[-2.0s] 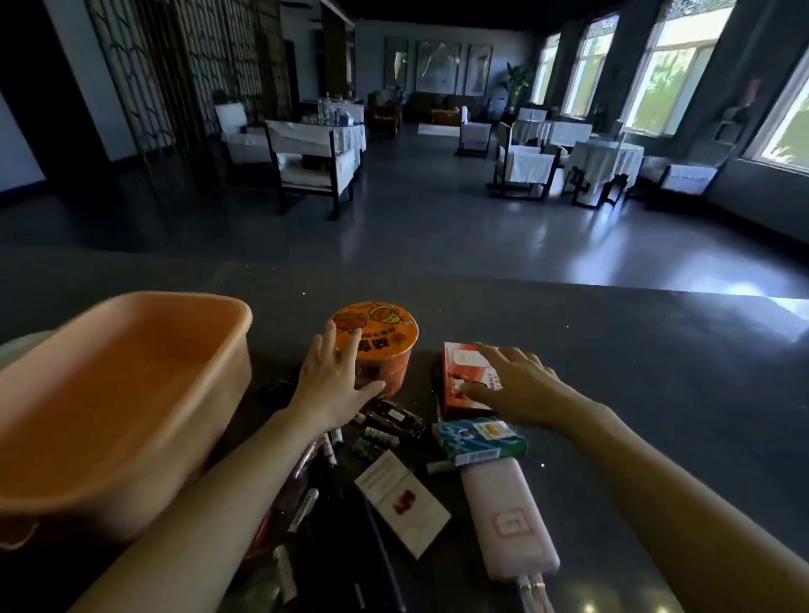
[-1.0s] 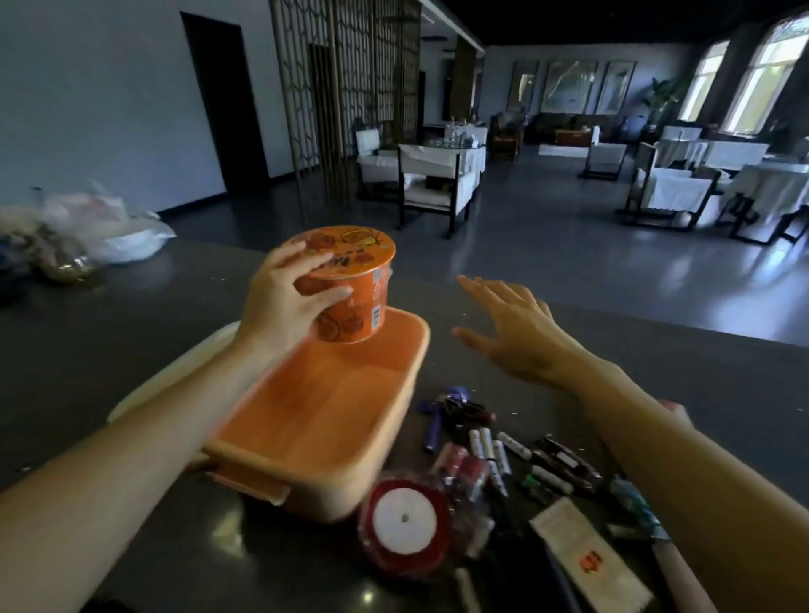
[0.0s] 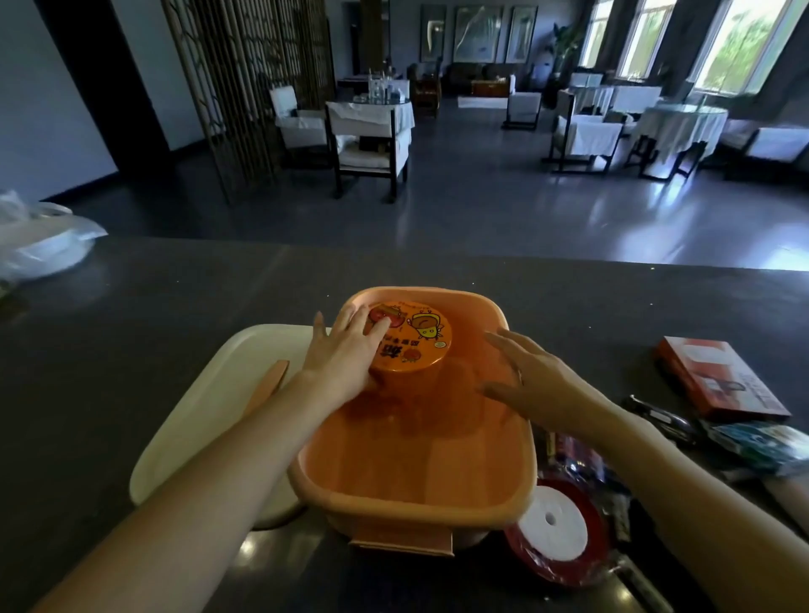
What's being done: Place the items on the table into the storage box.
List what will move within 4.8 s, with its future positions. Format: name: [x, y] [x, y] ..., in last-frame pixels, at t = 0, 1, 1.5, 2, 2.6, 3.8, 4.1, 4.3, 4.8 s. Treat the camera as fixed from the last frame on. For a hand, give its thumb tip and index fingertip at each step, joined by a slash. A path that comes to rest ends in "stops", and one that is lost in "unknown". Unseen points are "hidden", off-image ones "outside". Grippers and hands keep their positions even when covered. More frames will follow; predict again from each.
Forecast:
green striped lozenge box: [762, 444] [762, 444] [771, 445] [777, 410] [507, 292] [405, 346] [399, 339] [394, 328] [413, 384]
pink power bank: [791, 495] [791, 495] [784, 503] outside [638, 371] [380, 480] [376, 479] [384, 474] [384, 474]
left hand: [379, 374]/[391, 308] [738, 403]/[687, 333] outside/[722, 399] [804, 440]/[726, 371] [516, 335]/[446, 268] [385, 375]/[372, 309] [377, 369]/[364, 306] [369, 367]/[355, 301] [388, 421]/[383, 324]
right hand: [471, 379]/[484, 319] [797, 436]/[800, 383] outside outside [700, 442]/[663, 307] [387, 510]/[367, 430] [392, 482]/[373, 402] [435, 390]/[422, 346] [430, 420]/[423, 349]

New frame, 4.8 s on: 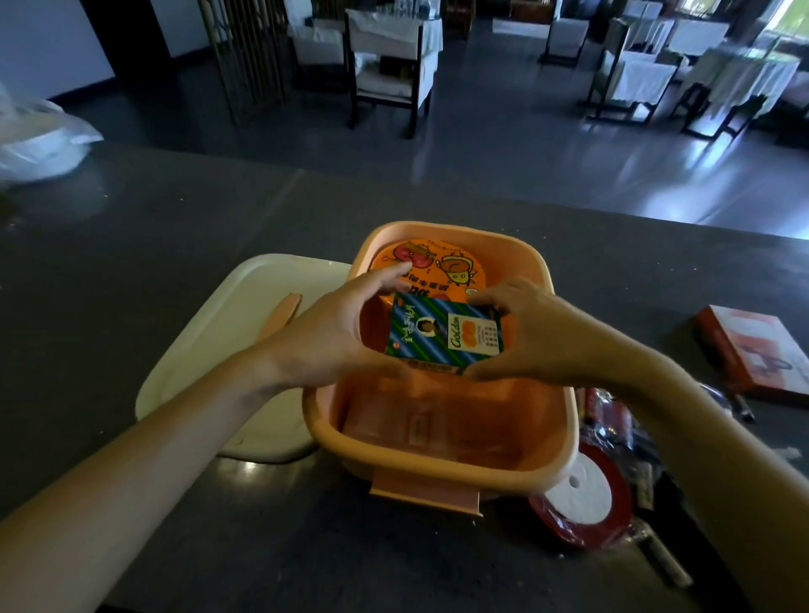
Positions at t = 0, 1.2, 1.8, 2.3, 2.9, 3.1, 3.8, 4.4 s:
green striped lozenge box: [444, 332] [385, 367] [416, 383] stops
cream cigarette pack: [748, 488] [748, 488] [748, 488] [748, 488] [733, 491] [732, 476] [472, 305] [393, 363]
left hand: [420, 371]/[418, 262] [381, 278]/[379, 252] [394, 291]/[388, 254] [705, 385]/[712, 302] outside/[728, 423] [804, 539]/[757, 407] [556, 351]/[460, 220] [366, 287]/[342, 246]
right hand: [460, 373]/[457, 295] [399, 403]/[380, 380] [442, 355]/[423, 316] [741, 360]/[727, 319] outside outside [546, 316]/[525, 295] [452, 329]/[450, 327]

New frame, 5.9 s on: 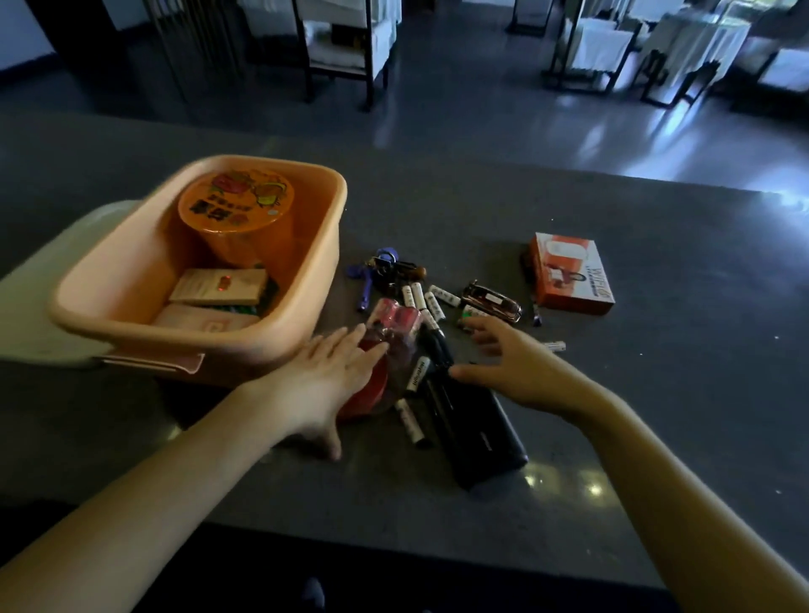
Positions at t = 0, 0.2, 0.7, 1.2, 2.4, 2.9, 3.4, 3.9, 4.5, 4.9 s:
red ribbon roll in plastic wrap: [360, 383] [354, 371] [364, 352] [308, 243] [130, 159] [149, 149] [158, 153] [180, 165] [172, 157] [178, 163]
black Anker power bank: [477, 427] [475, 424] [476, 426] [482, 374] [201, 308] [207, 307] [168, 289] [168, 284] [164, 304] [176, 313]
left hand: [346, 453]/[392, 333] [349, 428]/[374, 315] [384, 413]/[369, 289] [341, 323]/[310, 167] [122, 206]/[135, 107] [147, 197]/[149, 96] [155, 201]/[156, 100] [181, 213]/[180, 114] [166, 202]/[174, 108] [170, 207]/[183, 113]
right hand: [447, 370]/[458, 316] [429, 393]/[451, 323] [416, 407]/[467, 327] [437, 358]/[473, 299] [178, 324]/[178, 280] [158, 283]/[222, 242] [183, 257]/[205, 257] [197, 284]/[233, 203] [204, 314]/[230, 289] [229, 318]/[229, 284]

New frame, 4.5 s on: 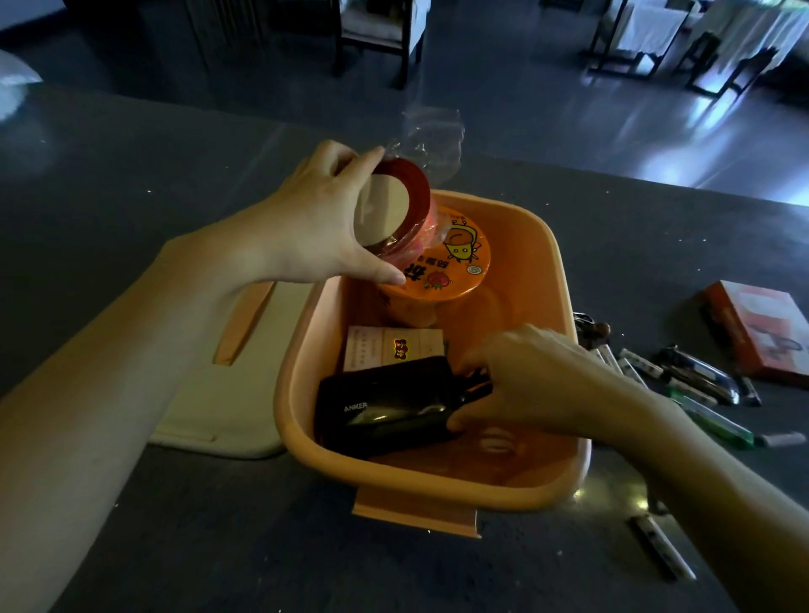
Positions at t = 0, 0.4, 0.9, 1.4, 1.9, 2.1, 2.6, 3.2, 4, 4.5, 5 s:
red ribbon roll in plastic wrap: [391, 210] [398, 218] [415, 221] [491, 278] [561, 256] [527, 274] [505, 273] stops
orange and white WiFi box: [762, 329] [762, 329] [762, 329] [762, 329] [762, 329] [762, 329] [762, 329] [762, 327] [737, 283] [550, 226] [457, 326]
left hand: [410, 282]/[384, 140] [418, 290]/[395, 147] [431, 293]/[411, 148] [495, 364]/[502, 178] [462, 269]/[436, 167] [427, 260]/[398, 189] [438, 251]/[425, 184] [750, 396]/[715, 291] [753, 345]/[730, 253] [385, 320]/[368, 237] [354, 295]/[342, 226]
right hand: [438, 421]/[440, 373] [445, 413]/[424, 359] [452, 403]/[423, 357] [495, 336]/[485, 202] [572, 304]/[571, 187] [516, 307]/[506, 230] [514, 270]/[540, 205] [783, 344]/[793, 303] [741, 316]/[799, 265] [562, 280]/[604, 179] [476, 409]/[466, 257]

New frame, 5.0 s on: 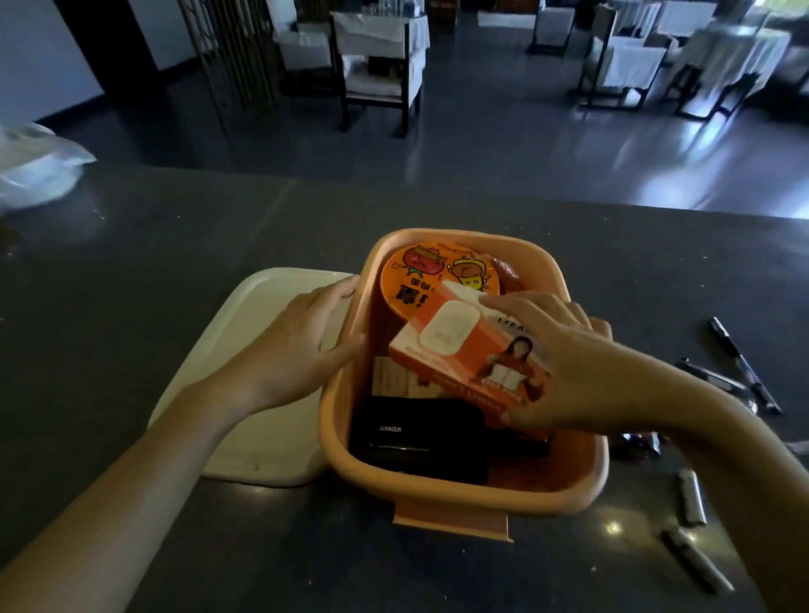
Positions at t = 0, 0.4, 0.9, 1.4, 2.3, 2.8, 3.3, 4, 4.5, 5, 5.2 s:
orange and white WiFi box: [474, 350] [419, 384] [418, 384] [445, 392] stops
pack of two large red batteries: [636, 444] [636, 444] [636, 444] [636, 444] [672, 425] [616, 330] [528, 364] [529, 364] [540, 396] [535, 375] [535, 375]
green lighter: [726, 429] [726, 429] [726, 429] [726, 429] [707, 424] [702, 306] [593, 280] [577, 291] [567, 308] [566, 314] [553, 332]
left hand: [381, 327]/[367, 268] [376, 308]/[371, 258] [395, 319]/[378, 261] [657, 400]/[629, 303] [688, 464]/[675, 382] [655, 392]/[608, 274] [533, 410]/[562, 326] [555, 399]/[538, 272] [534, 398]/[536, 284] [525, 363]/[526, 284] [476, 355]/[486, 295]
right hand: [498, 423]/[478, 288] [455, 443]/[410, 339] [438, 416]/[415, 335] [696, 368]/[696, 317] [718, 436]/[698, 391] [696, 329]/[691, 296] [593, 304]/[586, 275] [579, 314]/[569, 286] [571, 327]/[558, 299] [571, 332]/[559, 304] [559, 347]/[543, 318]

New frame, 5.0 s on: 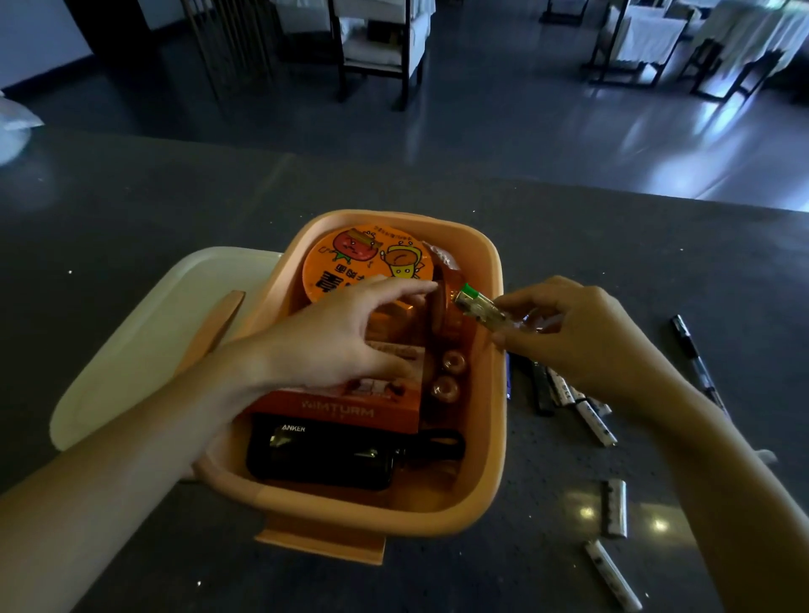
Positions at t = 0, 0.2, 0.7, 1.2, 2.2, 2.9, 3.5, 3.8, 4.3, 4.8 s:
green lighter: [487, 311] [462, 333] [401, 487] hidden hidden hidden hidden hidden hidden hidden
white AA battery: [613, 575] [613, 575] [613, 575] [613, 575] [596, 526] [572, 490] [573, 490] [553, 492] [544, 491] [557, 505]
white AA battery: [616, 508] [616, 508] [616, 508] [616, 508] [616, 508] [594, 490] [591, 489] [570, 490] [560, 489] [572, 504]
white AA battery: [595, 423] [595, 423] [595, 423] [595, 423] [595, 423] [591, 421] [571, 425] [565, 427] [564, 447] [569, 440]
white AA battery: [595, 396] [595, 396] [595, 396] [595, 396] [595, 396] [601, 405] [586, 421] [576, 426] [571, 442] [577, 435]
left hand: [428, 365]/[444, 277] [374, 355]/[395, 288] [344, 351]/[354, 295] [458, 374]/[473, 296] [630, 563]/[603, 442] [612, 518]/[595, 446] [609, 513]/[594, 445] [588, 516]/[572, 449] [577, 516]/[556, 447] [591, 532]/[568, 454]
right hand: [490, 332]/[481, 299] [471, 348]/[456, 315] [424, 450]/[394, 418] [557, 371]/[552, 337] [702, 464]/[689, 433] [598, 440]/[566, 373] [579, 454]/[552, 388] [569, 457]/[543, 396] [566, 475]/[543, 418] [572, 466]/[552, 410]

